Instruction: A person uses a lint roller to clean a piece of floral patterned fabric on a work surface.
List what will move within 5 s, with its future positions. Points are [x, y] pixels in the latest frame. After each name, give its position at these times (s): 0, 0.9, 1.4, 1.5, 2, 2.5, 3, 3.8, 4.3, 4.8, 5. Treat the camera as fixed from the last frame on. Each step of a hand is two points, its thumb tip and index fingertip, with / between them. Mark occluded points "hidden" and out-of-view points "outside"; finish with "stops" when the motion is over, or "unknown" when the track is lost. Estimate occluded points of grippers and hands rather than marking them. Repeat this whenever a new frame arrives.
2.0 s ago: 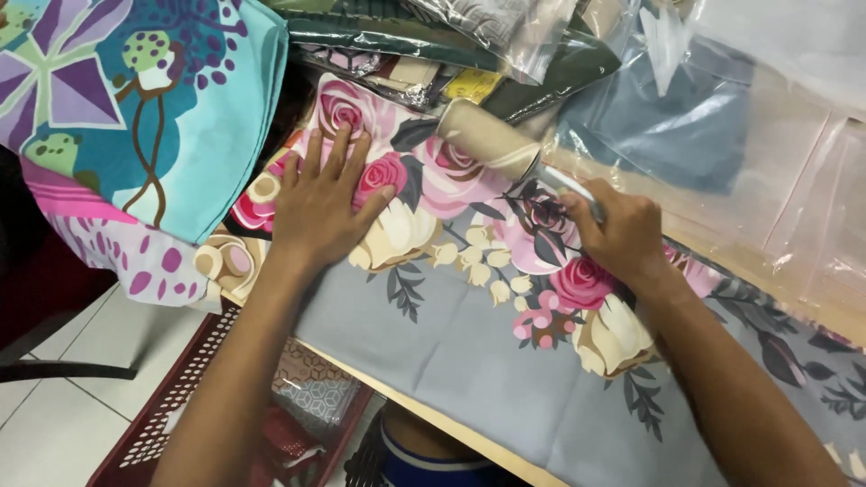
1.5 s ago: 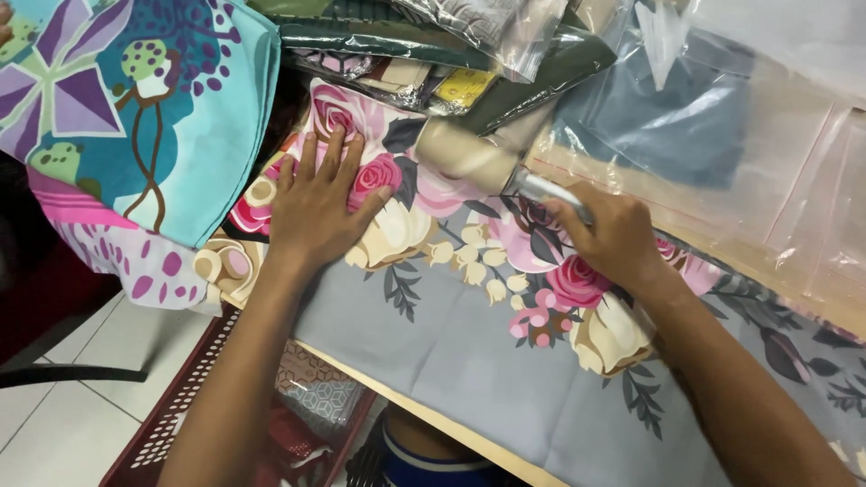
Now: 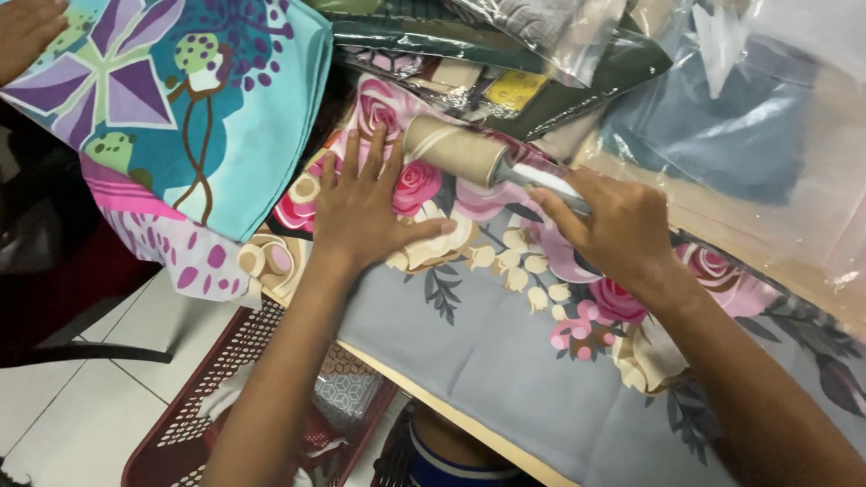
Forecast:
lint roller with white and gray handle: [471, 154] [496, 155] [508, 161] [528, 144] [540, 156] [551, 156] [590, 138] [561, 169] [545, 187] [587, 148] [558, 191]
left hand: [458, 234]/[404, 138] [456, 236]/[384, 132] [456, 235]/[405, 131] [456, 232]/[406, 130] [454, 221]/[409, 131] [442, 145]/[406, 98] [444, 143]/[373, 84] [456, 155]/[420, 97] [462, 149]/[415, 90] [471, 174]/[468, 135] [474, 181]/[476, 132]
right hand: [539, 192]/[565, 199] [561, 206]/[596, 208] [572, 216]/[602, 217] [593, 213]/[615, 208] [607, 215]/[624, 220] [621, 217]/[636, 227] [658, 210]/[660, 226] [639, 203]/[652, 225] [627, 218]/[637, 238] [670, 194]/[672, 235] [642, 207]/[662, 239]

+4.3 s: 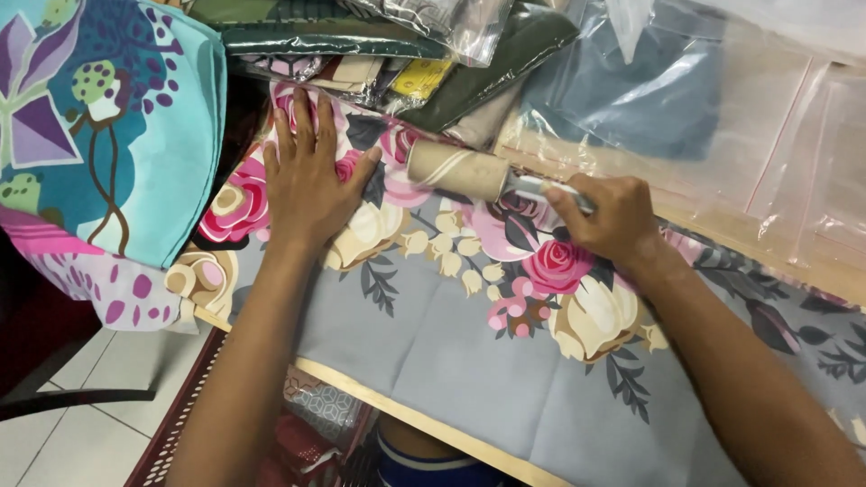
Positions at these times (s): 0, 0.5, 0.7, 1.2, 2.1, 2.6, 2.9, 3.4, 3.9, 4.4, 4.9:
lint roller with white and gray handle: [474, 173] [505, 128] [483, 175] [492, 151] [484, 157] [525, 135] [450, 241] [374, 385] [403, 333] [460, 253] [420, 321]
left hand: [374, 146]/[322, 94] [392, 170]/[379, 132] [396, 176]/[389, 127] [399, 179]/[388, 128] [386, 162]/[384, 125] [382, 160]/[383, 118] stops
right hand: [554, 192]/[569, 211] [589, 163]/[599, 203] [564, 179]/[588, 209] [574, 166]/[598, 204] [572, 192]/[591, 221] [599, 205]/[611, 229] [512, 302]/[537, 296] [454, 421]/[487, 406] [480, 379]/[501, 365] [537, 310]/[563, 310] [514, 354]/[520, 349]

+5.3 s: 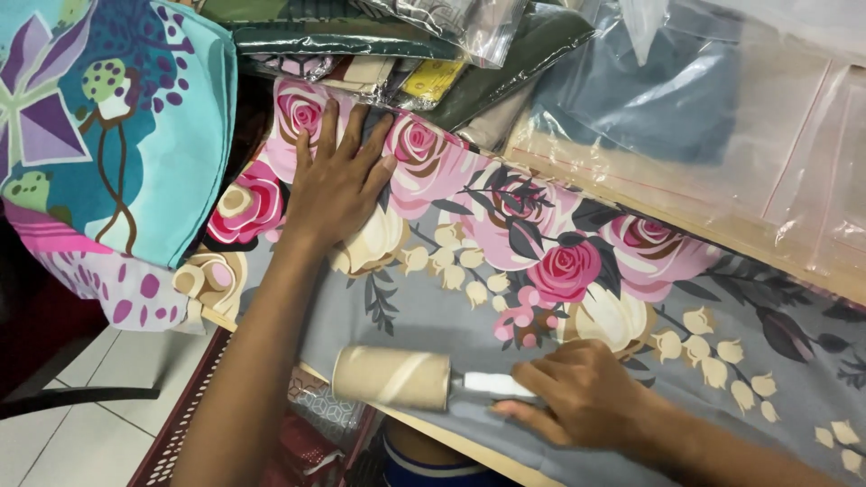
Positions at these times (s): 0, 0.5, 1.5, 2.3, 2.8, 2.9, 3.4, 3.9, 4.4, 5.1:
lint roller with white and gray handle: [409, 379] [406, 389] [511, 218] [428, 160] [433, 157] [426, 166] [356, 281] [359, 313] [343, 371] [366, 338]
left hand: [393, 158]/[390, 116] [393, 158]/[389, 115] [397, 162]/[386, 114] [363, 147]/[348, 103] [355, 142]/[351, 98] [360, 143]/[355, 102] [352, 144]/[351, 100] [357, 143]/[347, 99] stops
right hand: [494, 406]/[528, 392] [492, 409]/[519, 388] [589, 251]/[607, 249] [483, 226]/[521, 233] [495, 225]/[535, 234] [487, 232]/[529, 242] [425, 331]/[467, 320] [447, 347]/[472, 328] [438, 386]/[473, 367] [465, 346]/[479, 339]

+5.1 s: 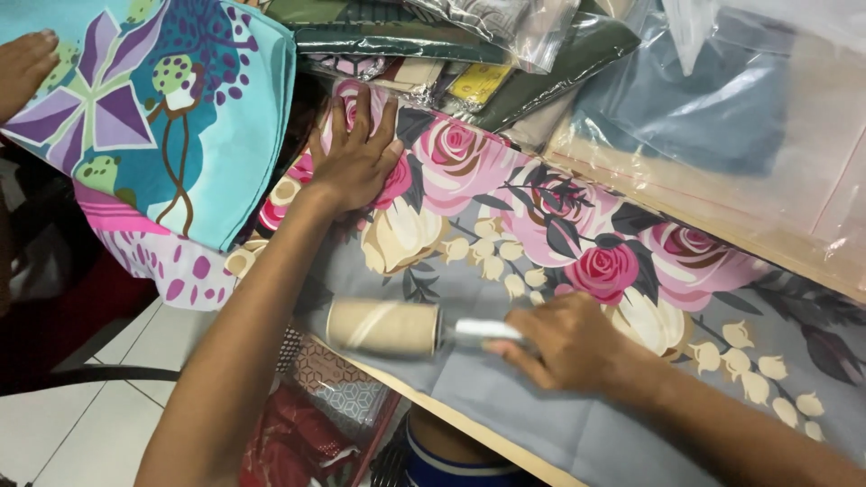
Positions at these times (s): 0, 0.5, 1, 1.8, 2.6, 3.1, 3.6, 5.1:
lint roller with white and gray handle: [399, 329] [393, 345] [434, 187] [319, 311] [299, 337] [212, 306] [307, 275] [329, 215]
left hand: [401, 141]/[391, 97] [399, 136]/[391, 96] [436, 251]/[437, 262] [295, 363]/[303, 364] [270, 394]/[267, 387] [202, 359]/[197, 380] [288, 325]/[279, 339] [302, 262]/[289, 271]
right hand: [496, 343]/[509, 338] [482, 359]/[501, 346] [502, 263]/[493, 309] [464, 297]/[470, 321] [466, 300]/[476, 323] stops

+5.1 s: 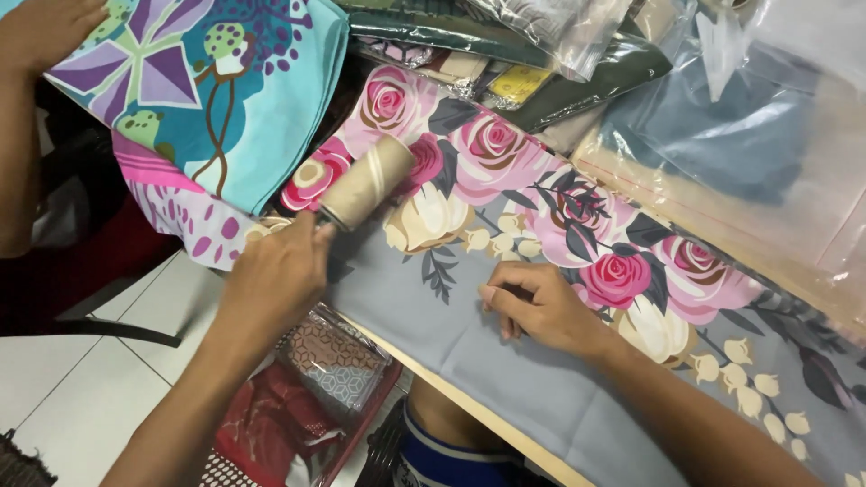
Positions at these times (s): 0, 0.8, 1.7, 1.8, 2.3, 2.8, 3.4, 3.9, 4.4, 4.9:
lint roller with white and gray handle: [360, 191] [377, 160] [399, 144] [385, 137] [308, 91] [379, 135] [374, 123] [373, 129] [368, 122] [417, 140]
left hand: [330, 232]/[314, 241] [353, 196]/[331, 211] [370, 192]/[355, 186] [359, 191]/[343, 187] [296, 149]/[285, 154] [356, 169]/[339, 177] [356, 172]/[339, 180] [350, 160]/[334, 169] [348, 176]/[333, 172] [389, 173]/[377, 169]
right hand: [486, 292]/[487, 311] [594, 185]/[577, 152] [607, 177]/[594, 157] [606, 178]/[595, 158] [597, 180]/[586, 162] [580, 191]/[577, 168] [577, 191]/[576, 167] [577, 191]/[574, 169] [577, 194]/[584, 168] [573, 201]/[581, 167]

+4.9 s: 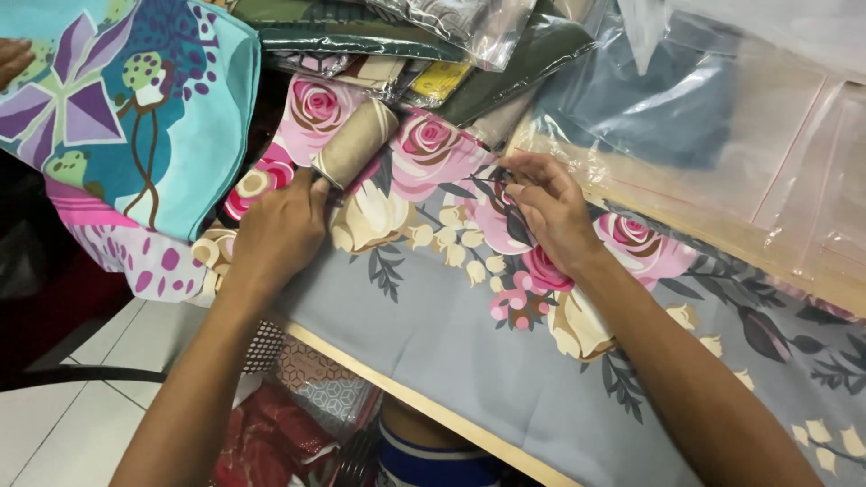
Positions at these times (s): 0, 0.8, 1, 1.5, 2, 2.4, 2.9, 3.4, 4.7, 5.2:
lint roller with white and gray handle: [349, 150] [464, 213] [455, 166] [358, 205] [243, 156] [326, 158] [327, 161] [345, 149] [296, 278] [273, 267]
left hand: [323, 186]/[315, 183] [418, 230]/[411, 219] [416, 197]/[402, 187] [330, 249]/[310, 244] [232, 202]/[220, 221] [312, 198]/[296, 207] [306, 210]/[287, 213] [325, 185]/[312, 194] [272, 328]/[271, 337] [251, 322]/[252, 342]
right hand: [507, 191]/[510, 157] [567, 175]/[558, 152] [563, 178]/[553, 154] [556, 179]/[544, 154] [554, 184]/[542, 155] [551, 186]/[538, 156] [549, 184]/[537, 158] [548, 188]/[536, 160] stops

